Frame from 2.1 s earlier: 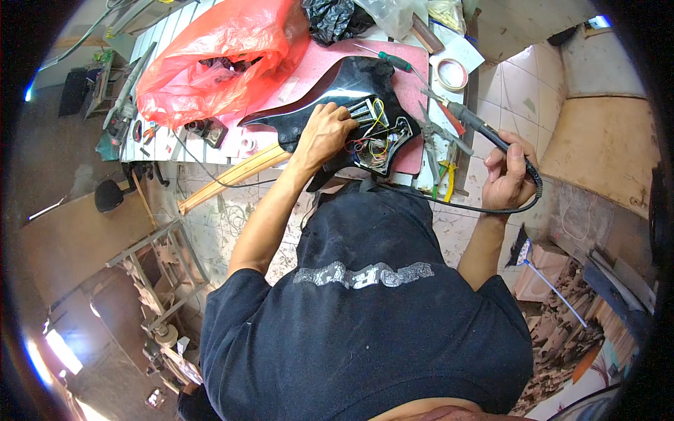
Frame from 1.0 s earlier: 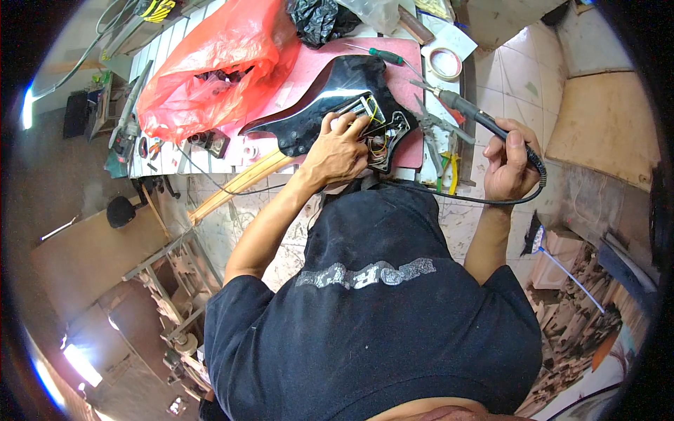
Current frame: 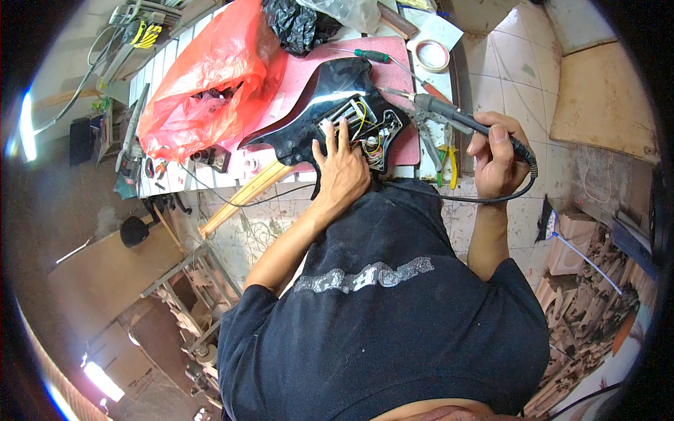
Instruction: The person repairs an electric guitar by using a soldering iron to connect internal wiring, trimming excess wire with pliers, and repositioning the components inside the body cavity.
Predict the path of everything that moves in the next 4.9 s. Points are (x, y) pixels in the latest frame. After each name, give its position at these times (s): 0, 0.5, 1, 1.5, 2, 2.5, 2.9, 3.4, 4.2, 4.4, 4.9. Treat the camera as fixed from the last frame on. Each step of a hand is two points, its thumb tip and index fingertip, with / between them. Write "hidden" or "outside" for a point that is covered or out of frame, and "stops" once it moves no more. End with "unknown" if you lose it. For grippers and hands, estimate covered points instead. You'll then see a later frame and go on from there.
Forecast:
corded soldering iron: (447, 111) (441, 115) (437, 113) (449, 116) (448, 115) (447, 114) (447, 113) (451, 110) (467, 106) stops
left hand: (364, 161)/(354, 149) (362, 158)/(359, 151) (358, 151)/(361, 146) (361, 149)/(366, 140) (354, 157)/(355, 147) (360, 149)/(361, 146) (365, 143)/(363, 139) (366, 143)/(364, 137) (368, 146)/(364, 139) (369, 146)/(365, 139) (368, 149)/(364, 145)
right hand: (496, 127)/(477, 117) (491, 130)/(473, 119) (489, 125)/(471, 114) (501, 136)/(486, 122) (499, 135)/(484, 121) (498, 132)/(484, 118) (503, 129)/(483, 118) (508, 130)/(488, 118) (531, 133)/(502, 120) stops

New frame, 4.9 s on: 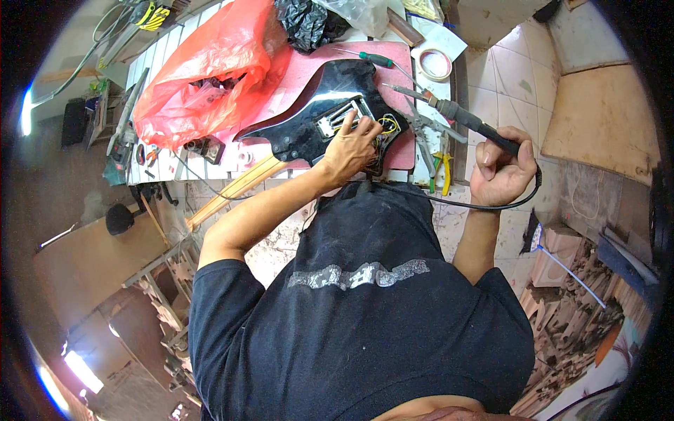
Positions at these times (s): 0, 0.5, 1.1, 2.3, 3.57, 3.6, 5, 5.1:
corded soldering iron: (464, 117) (462, 117) (457, 113) (457, 110) (287, 132) (275, 135) (193, 159) (193, 159)
left hand: (365, 151)/(360, 146) (363, 144)/(360, 142) (362, 145)/(360, 140) (358, 155)/(356, 148) (250, 184)/(245, 182) (248, 187)/(244, 186) (209, 206)/(204, 204) (211, 206)/(205, 203)
right hand: (532, 146)/(500, 131) (530, 144)/(497, 129) (525, 133)/(493, 122) (525, 131)/(492, 119) (338, 130)/(321, 120) (314, 135)/(301, 124) (225, 163)/(225, 151) (241, 172)/(244, 163)

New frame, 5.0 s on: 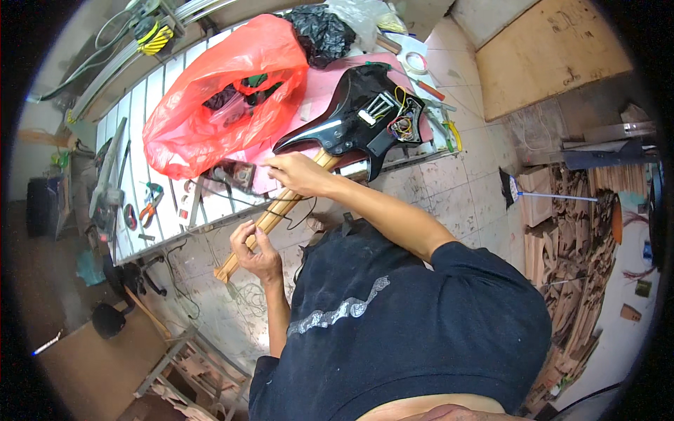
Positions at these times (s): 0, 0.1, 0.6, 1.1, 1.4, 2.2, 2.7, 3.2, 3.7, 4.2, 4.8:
left hand: (258, 229)/(252, 227) (269, 221)/(264, 217) (362, 129)/(362, 124) (366, 128)/(368, 121) (367, 126)/(370, 122) (365, 126)/(363, 121) (368, 121)/(365, 120) (364, 134)/(365, 126) (367, 123)/(368, 117) (397, 132)/(399, 125) (394, 132)/(391, 127)
right hand: (271, 174)/(264, 165) (301, 171)/(297, 166) (405, 137)/(404, 140) (393, 139)/(393, 143) (391, 140)/(393, 146) (390, 130)/(393, 133) (392, 130)/(393, 134) (392, 128)/(395, 132) (400, 127)/(401, 131) (403, 128)/(401, 132) (430, 127)/(435, 113)

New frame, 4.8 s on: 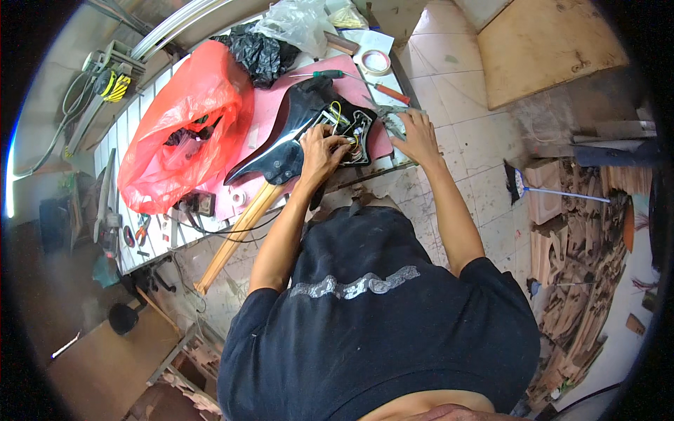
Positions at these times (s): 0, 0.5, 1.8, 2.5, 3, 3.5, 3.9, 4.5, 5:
grey metal cutting pliers: (392, 116) (394, 103) (378, 159) (377, 157) (377, 159) (376, 160) (415, 126) (386, 117) (387, 126)
left hand: (347, 148)/(345, 141) (347, 150)/(346, 142) (350, 148)/(347, 142) (352, 146)/(349, 140) (351, 146)/(349, 140) (350, 145)/(347, 143) (350, 149)/(347, 141) (262, 210)/(255, 199) (230, 254)/(222, 247)
right hand: (395, 134)/(401, 118) (396, 115)/(400, 105) (381, 178)/(394, 186) (378, 173)/(396, 176) (381, 172)/(394, 173) (392, 169)/(396, 164) (412, 141)/(424, 140) (388, 124)/(400, 121) (226, 204)/(199, 198)

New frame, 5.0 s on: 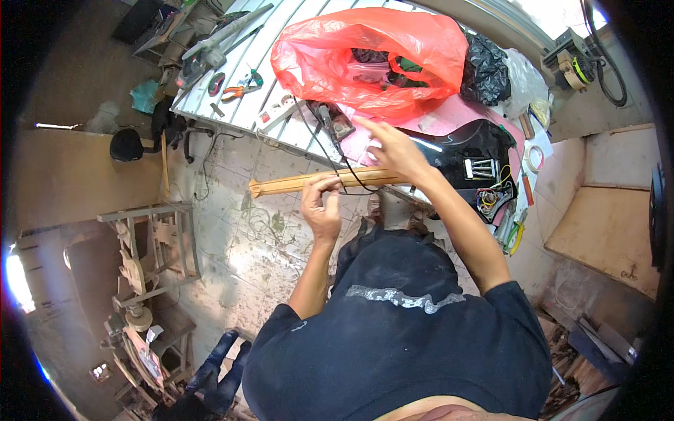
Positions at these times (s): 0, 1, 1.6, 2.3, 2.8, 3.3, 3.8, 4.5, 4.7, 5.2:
corded soldering iron: (329, 126) (516, 221) (523, 236) (527, 221) (529, 223) (515, 230) (511, 225) (508, 220) stops
small white solder spool: hidden (375, 158) (476, 233) (481, 231) (475, 205) (481, 194) stops
left hand: (333, 191)/(337, 179) (375, 166)/(377, 151) (461, 236)/(480, 230) (487, 236)/(481, 228) (475, 204)/(475, 200) (476, 194)/(479, 180) stops
right hand: (370, 149)/(357, 122) (503, 243)/(510, 229) (494, 238)/(509, 242) (506, 233)/(516, 231) (530, 239)/(530, 230) (519, 235)/(518, 230) (515, 232)/(514, 228) stops

